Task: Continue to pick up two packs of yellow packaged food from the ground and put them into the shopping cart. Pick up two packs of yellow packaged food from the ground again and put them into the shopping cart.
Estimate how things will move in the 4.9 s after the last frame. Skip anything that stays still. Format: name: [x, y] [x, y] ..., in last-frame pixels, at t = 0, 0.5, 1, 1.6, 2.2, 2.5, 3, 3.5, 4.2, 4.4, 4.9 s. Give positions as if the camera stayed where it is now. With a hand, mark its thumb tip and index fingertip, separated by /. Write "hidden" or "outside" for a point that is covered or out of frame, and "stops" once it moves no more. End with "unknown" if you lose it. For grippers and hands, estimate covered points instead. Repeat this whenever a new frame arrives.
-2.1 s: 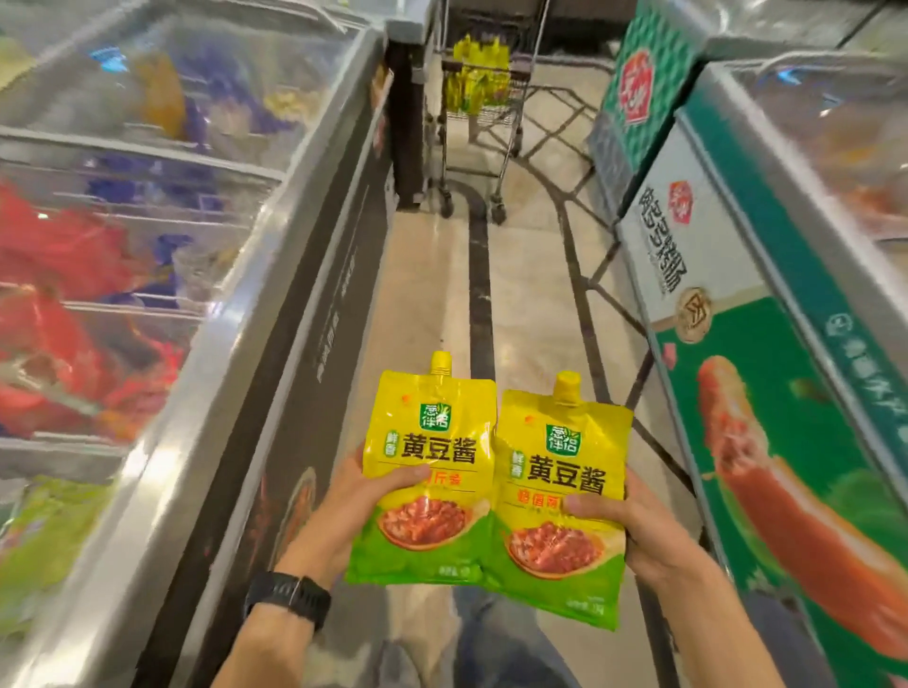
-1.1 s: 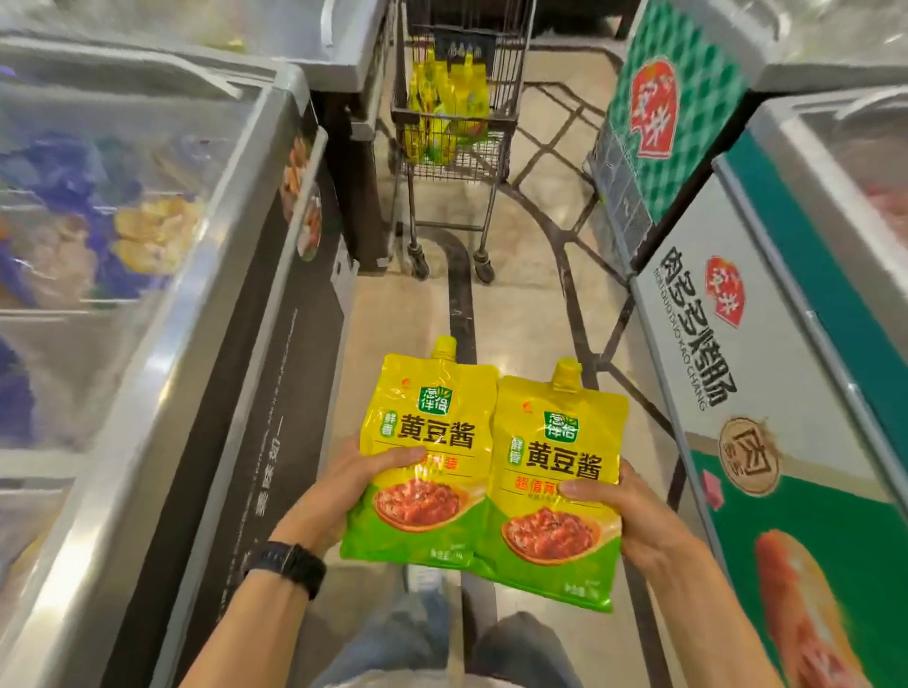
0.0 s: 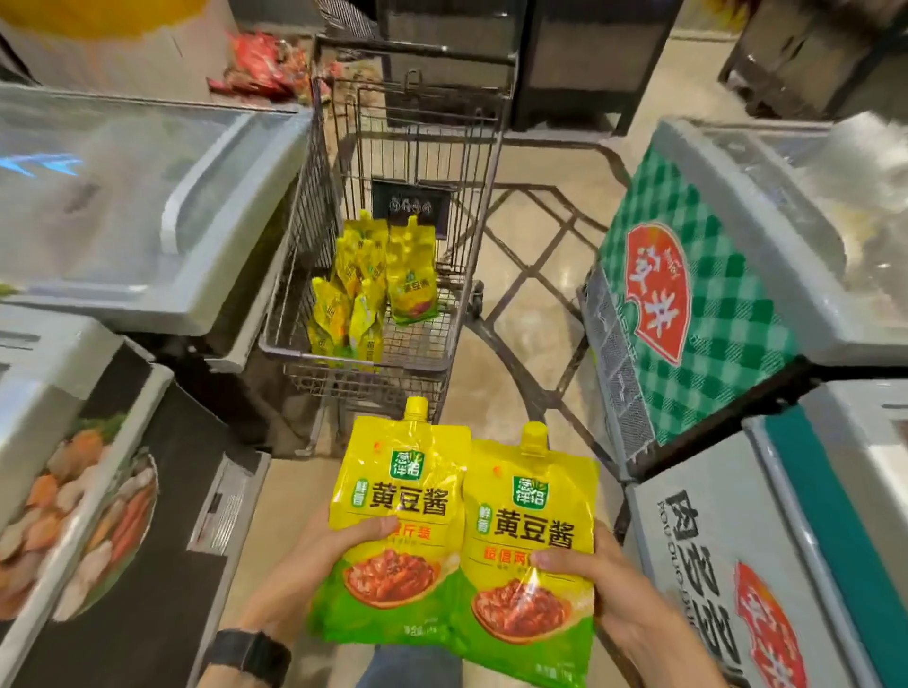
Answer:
yellow soybean paste pouch: [393, 528] [391, 364] [320, 359] [348, 388] [345, 378] [333, 394] [343, 373] [339, 377] [339, 377] hidden hidden
yellow soybean paste pouch: [526, 557] [482, 301] [414, 260] [398, 306] [402, 299] [406, 298] [404, 288] [413, 269] hidden hidden hidden
left hand: [402, 550]/[400, 501] [393, 295]/[373, 297] [336, 287]/[298, 288] [343, 338]/[318, 340] [334, 333]/[323, 324] [311, 342]/[312, 343] [335, 327]/[305, 315] [308, 301]/[260, 286] [257, 464]/[163, 500] [276, 678]/outside unknown
right hand: [543, 611]/[524, 526] [481, 307]/[480, 299] [416, 269]/[411, 253] [403, 300]/[401, 293] [398, 291]/[402, 290] [400, 288]/[404, 288] [409, 283]/[401, 268] [367, 263]/[332, 233] [266, 376]/[178, 365] [254, 556]/[121, 585] unknown

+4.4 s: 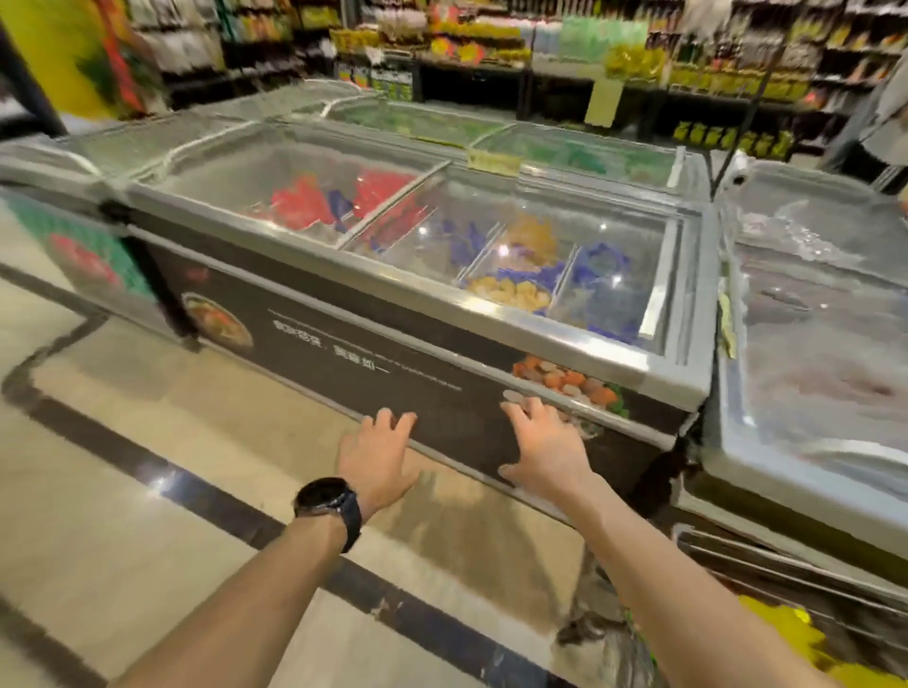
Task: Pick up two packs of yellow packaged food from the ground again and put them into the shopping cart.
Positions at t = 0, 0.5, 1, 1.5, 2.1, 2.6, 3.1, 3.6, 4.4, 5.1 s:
left hand: [428, 467]/[412, 411] [7, 460]/outside outside outside outside outside outside outside outside outside
right hand: [498, 466]/[506, 399] [136, 421]/[123, 362] [54, 346]/[47, 312] outside outside outside outside outside outside outside

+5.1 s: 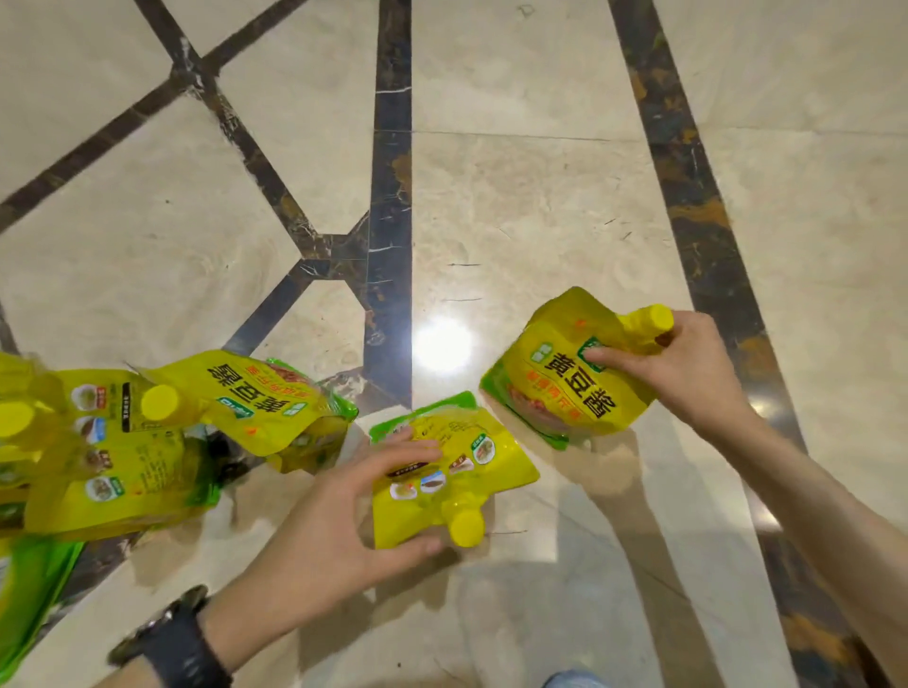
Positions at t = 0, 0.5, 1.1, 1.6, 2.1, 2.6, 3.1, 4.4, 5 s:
yellow soybean paste pouch: [443, 468] [454, 433] [445, 448] hidden hidden hidden hidden hidden hidden
yellow soybean paste pouch: [570, 369] [540, 380] [606, 383] hidden hidden hidden hidden hidden hidden
left hand: [447, 545]/[449, 463] [455, 478]/[424, 403] [444, 500]/[414, 390] unknown
right hand: [580, 355]/[604, 349] [531, 415]/[554, 360] [591, 424]/[600, 368] unknown

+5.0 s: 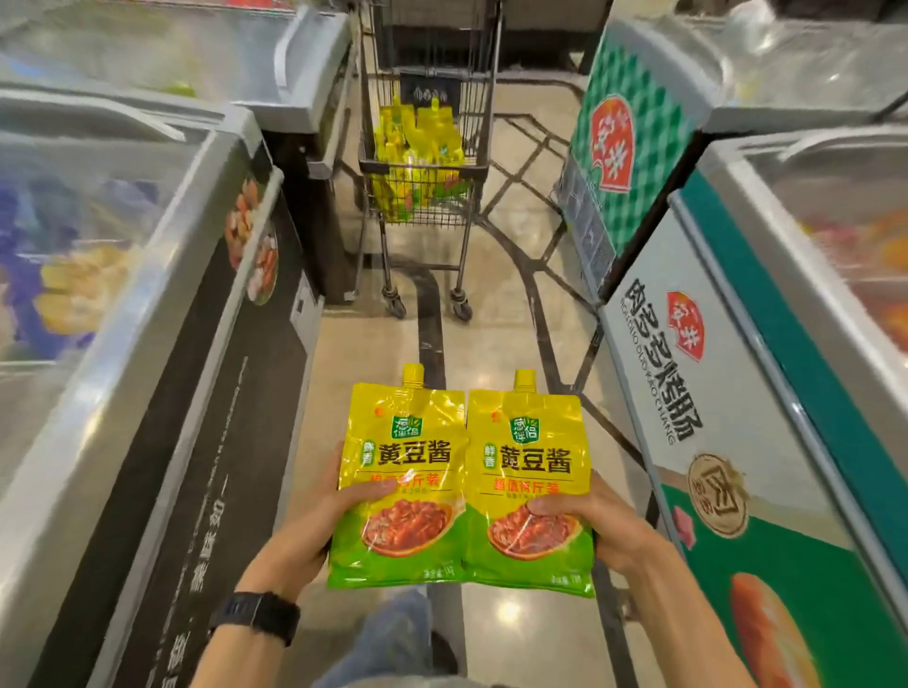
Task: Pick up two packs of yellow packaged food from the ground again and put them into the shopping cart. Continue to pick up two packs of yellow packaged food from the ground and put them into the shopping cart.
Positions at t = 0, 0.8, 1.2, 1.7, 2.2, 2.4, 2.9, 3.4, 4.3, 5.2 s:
yellow soybean paste pouch: [400, 484] [469, 165] [441, 89] [415, 133] [425, 169] [427, 163] [429, 152] [442, 120] hidden hidden
yellow soybean paste pouch: [528, 489] [540, 175] [499, 116] [446, 122] [445, 161] [450, 160] [452, 152] [464, 126] hidden hidden
left hand: [401, 499]/[390, 445] [473, 167]/[451, 184] [445, 95]/[417, 110] [426, 143]/[402, 138] [429, 167]/[417, 169] [431, 161]/[424, 165] [431, 156]/[418, 160] [407, 93]/[381, 84] [425, 139]/[391, 137] [797, 499]/[876, 587]
right hand: [528, 525]/[517, 474] [539, 194]/[539, 189] [498, 137]/[503, 129] [445, 139]/[458, 133] [444, 166]/[446, 162] [456, 162]/[451, 158] [454, 159]/[449, 155] [447, 94]/[432, 77] [405, 115]/[365, 99] [597, 439]/[588, 497]

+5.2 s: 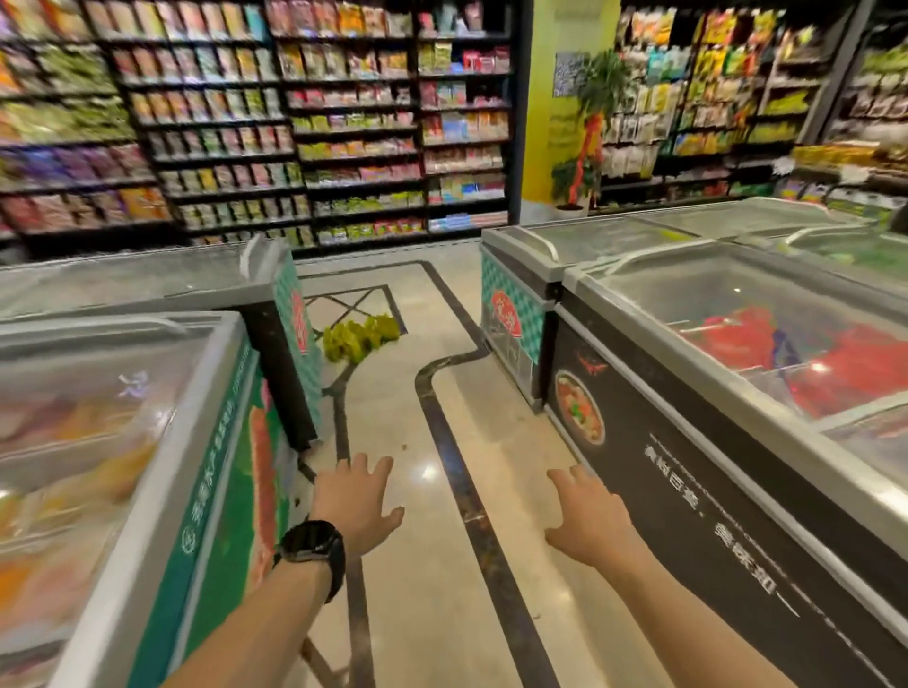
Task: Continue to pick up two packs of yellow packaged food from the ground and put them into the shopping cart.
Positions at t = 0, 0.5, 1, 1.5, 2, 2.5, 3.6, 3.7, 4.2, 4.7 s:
left hand: [407, 501]/[389, 453] [418, 370]/[398, 347] [406, 303]/[393, 291] [400, 271]/[390, 263] [379, 256]/[370, 253] [367, 249]/[362, 249] [374, 328]/[374, 325] [378, 324]/[375, 322] [383, 329]/[383, 326] [382, 335]/[376, 332]
right hand: [544, 531]/[547, 476] [504, 382]/[505, 354] [460, 307]/[461, 289] [440, 275]/[442, 265] [414, 255]/[415, 250] [398, 254]/[402, 252] [391, 321]/[394, 322] [395, 319]/[398, 319] [403, 326]/[397, 316] [400, 328]/[400, 326]

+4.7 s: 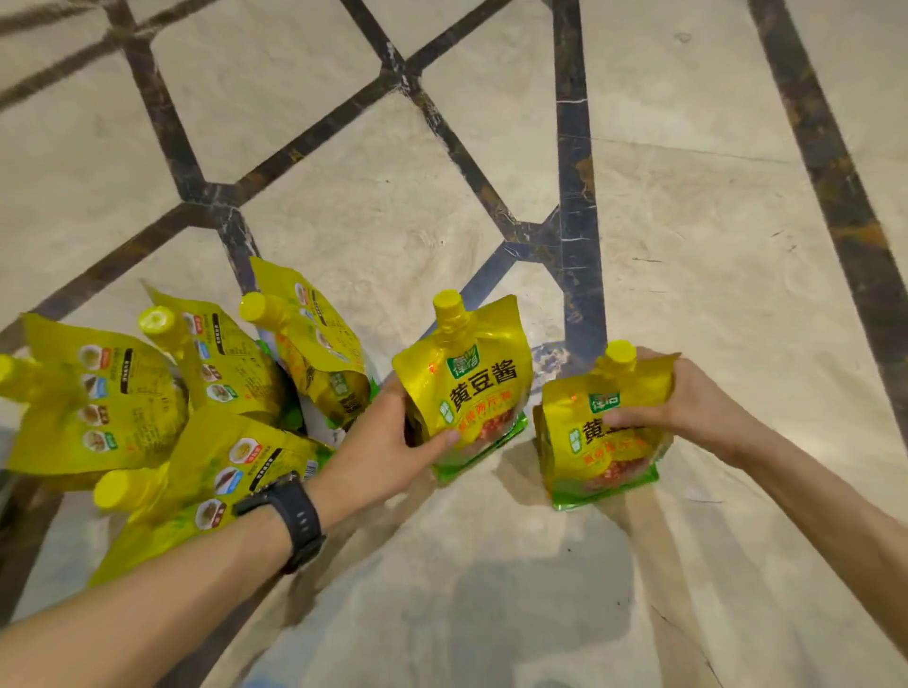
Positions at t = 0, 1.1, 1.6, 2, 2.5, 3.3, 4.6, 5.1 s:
yellow soybean paste pouch: [468, 386] [810, 601] hidden hidden hidden hidden hidden hidden

